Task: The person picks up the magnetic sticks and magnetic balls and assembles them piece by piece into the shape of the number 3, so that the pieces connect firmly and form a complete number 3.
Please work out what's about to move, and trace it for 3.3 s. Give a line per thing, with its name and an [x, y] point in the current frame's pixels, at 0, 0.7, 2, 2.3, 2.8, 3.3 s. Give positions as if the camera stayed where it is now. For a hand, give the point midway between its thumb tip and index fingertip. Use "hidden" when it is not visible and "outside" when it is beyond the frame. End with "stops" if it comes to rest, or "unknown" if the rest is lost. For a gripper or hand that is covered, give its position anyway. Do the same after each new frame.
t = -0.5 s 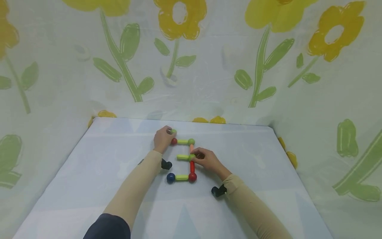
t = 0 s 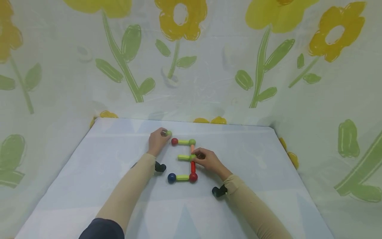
light green magnetic ball: [169, 133] [166, 142] [173, 156] stops
left hand: [167, 134] [165, 142] [172, 157] stops

